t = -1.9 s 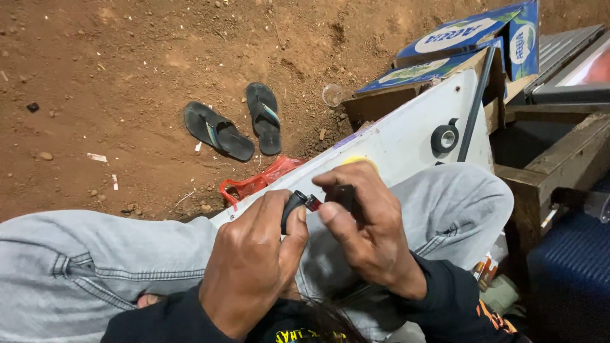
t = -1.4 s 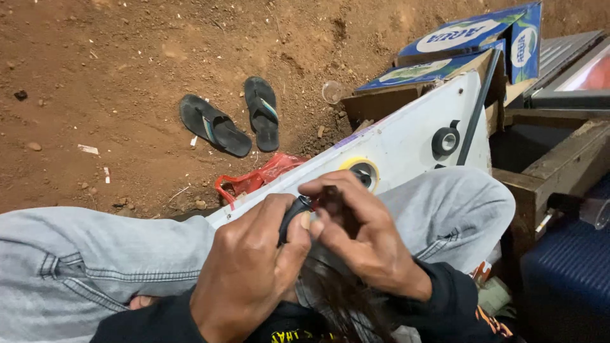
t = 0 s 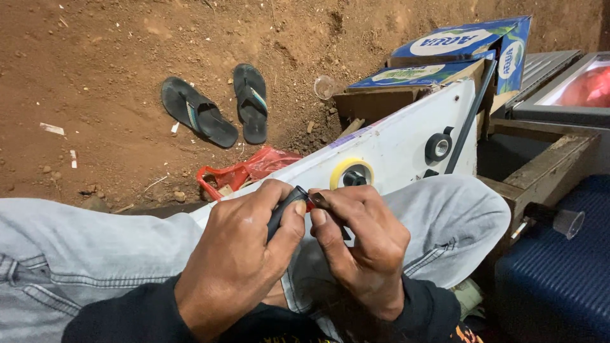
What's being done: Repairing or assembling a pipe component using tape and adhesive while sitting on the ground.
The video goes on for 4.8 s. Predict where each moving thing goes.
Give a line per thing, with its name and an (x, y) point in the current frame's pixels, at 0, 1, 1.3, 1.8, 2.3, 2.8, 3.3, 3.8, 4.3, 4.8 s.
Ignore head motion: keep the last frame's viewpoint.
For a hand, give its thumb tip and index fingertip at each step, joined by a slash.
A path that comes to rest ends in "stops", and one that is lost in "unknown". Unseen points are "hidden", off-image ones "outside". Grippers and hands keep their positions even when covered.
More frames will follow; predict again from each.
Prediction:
small dark cutter blade: (331, 215) (328, 219) (327, 219) (326, 219) (328, 220) (329, 221) (326, 217) (323, 215) (320, 213) (318, 212)

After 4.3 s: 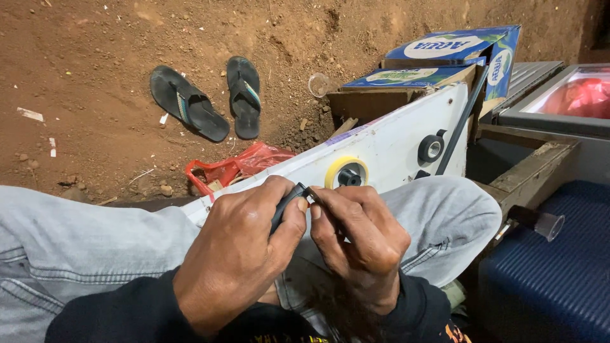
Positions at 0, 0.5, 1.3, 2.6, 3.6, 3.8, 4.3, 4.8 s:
long black pipe: (286, 201) (285, 201) (286, 201) (286, 201) (291, 203) (292, 206) (295, 218) (288, 221)
small dark cutter blade: (325, 210) (323, 209) (322, 207) (312, 204) (340, 220) (356, 203) (328, 218) (345, 222)
left hand: (303, 204)/(289, 206) (303, 206)/(289, 208) (302, 206)/(289, 207) (299, 209)/(288, 207) (308, 207)/(294, 205) (309, 212)/(300, 211) (313, 223)/(301, 211) (312, 231)/(300, 212)
right hand: (320, 205)/(321, 187) (318, 205)/(321, 187) (320, 205)/(321, 187) (314, 210)/(320, 187) (327, 216)/(334, 194) (355, 210)/(355, 195) (303, 228)/(295, 223) (321, 225)/(312, 234)

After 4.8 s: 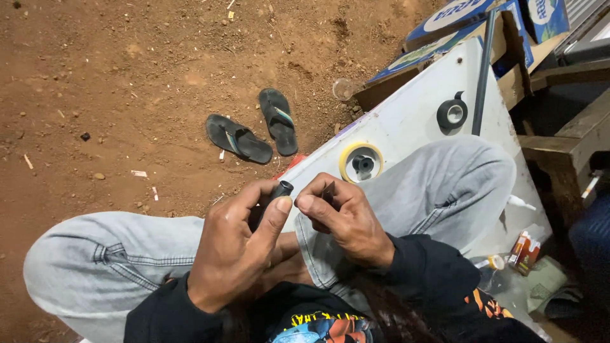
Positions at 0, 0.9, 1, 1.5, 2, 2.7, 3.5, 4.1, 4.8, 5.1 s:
long black pipe: (270, 200) (273, 201) (273, 201) (269, 200) (269, 197) (268, 201) (271, 219) (280, 249) (277, 261) (307, 257)
small dark cutter blade: (329, 193) (331, 194) (331, 193) (329, 193) (329, 193) (331, 193) (339, 209) hidden hidden hidden
left hand: (287, 203)/(282, 193) (275, 210)/(282, 197) (272, 210)/(283, 195) (274, 212)/(263, 192) (270, 202)/(267, 203) (261, 200)/(266, 193) (280, 234)/(281, 216) (277, 249)/(285, 264) (281, 229)/(286, 242) (304, 258)/(312, 266)
right hand: (306, 200)/(305, 210) (306, 204)/(305, 210) (306, 204)/(305, 211) (304, 206)/(304, 210) (303, 205)/(305, 210) (305, 204)/(305, 208) (314, 218)/(313, 222) (351, 260)/(344, 245) (439, 266)/(443, 253) (490, 273)/(488, 240)

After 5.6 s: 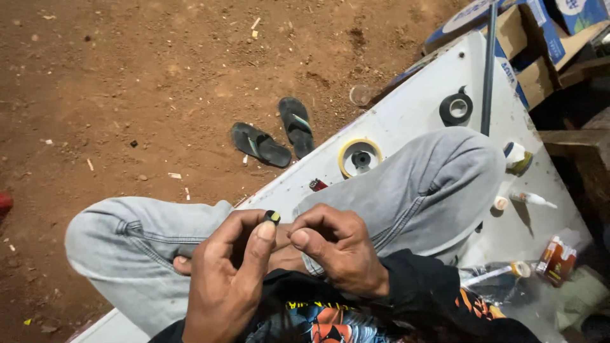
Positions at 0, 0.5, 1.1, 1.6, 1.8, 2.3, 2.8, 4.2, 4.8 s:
long black pipe: (264, 227) (268, 234) (280, 220) (292, 216) (297, 211) (293, 208) stops
thin thread strand: hidden (295, 227) (323, 219) (333, 217) (333, 217) (332, 218) (330, 220) (326, 220) (316, 215)
left hand: (270, 228)/(273, 229) (282, 240)/(276, 229) (283, 226)/(289, 212) (298, 225)/(300, 216) (298, 217)/(310, 211) (291, 210)/(306, 221) (294, 218)/(307, 220) (288, 210)/(301, 213) (289, 214)/(303, 214)
right hand: (298, 235)/(296, 234) (311, 231)/(310, 230) (338, 227)/(337, 226) (349, 229)/(348, 227) (351, 231)/(350, 229) (355, 233)/(353, 234) (353, 234)/(352, 233) (348, 239)/(348, 237) (327, 220)/(326, 220)

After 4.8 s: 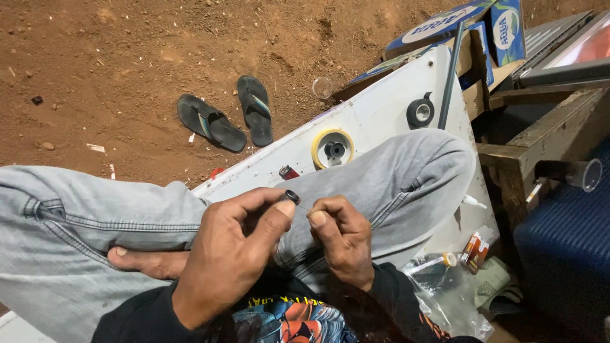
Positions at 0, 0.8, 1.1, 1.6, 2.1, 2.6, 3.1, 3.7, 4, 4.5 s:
long black pipe: (287, 202) (282, 216) (272, 214) (212, 284) (168, 330) (171, 326) (171, 326) outside outside (166, 334)
left hand: (289, 209)/(298, 210) (305, 213)/(291, 208) (297, 207)/(280, 210) (287, 140)/(269, 164) (298, 121)/(277, 113) (302, 114)/(288, 114) (305, 116)/(289, 114) (312, 112)/(294, 112) (311, 110)/(296, 110) (307, 112)/(295, 114)
right hand: (317, 217)/(313, 217) (312, 213)/(309, 212) (309, 210)/(306, 207) (336, 233)/(352, 216) (183, 304)/(180, 272) (194, 287)/(193, 273) (202, 288)/(208, 274) (211, 274)/(205, 262) (209, 290)/(201, 283) (212, 306)/(228, 296)

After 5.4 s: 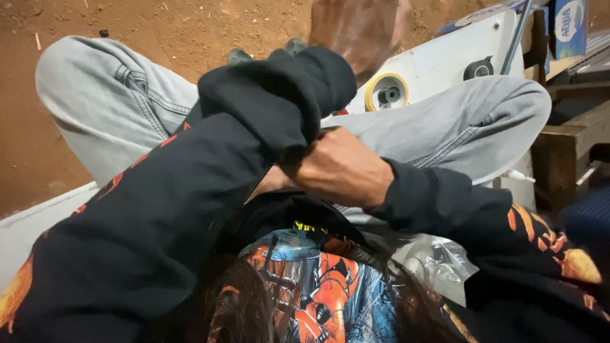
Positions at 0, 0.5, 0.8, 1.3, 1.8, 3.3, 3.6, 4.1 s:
long black pipe: hidden hidden hidden hidden hidden (256, 182) (260, 175) (359, 25)
left hand: (407, 3)/(393, 9) outside/(389, 7) outside/(386, 10) (397, 2)/(386, 13) outside outside/(357, 12) (375, 1)/(344, 21) (385, 19)/(359, 29)
right hand: (302, 173)/(304, 166) (304, 181)/(307, 172) (292, 179)/(282, 160) (294, 170)/(291, 153) (320, 168)/(324, 158) (516, 106)/(513, 108) (548, 97)/(547, 101) (574, 125)/(568, 120)

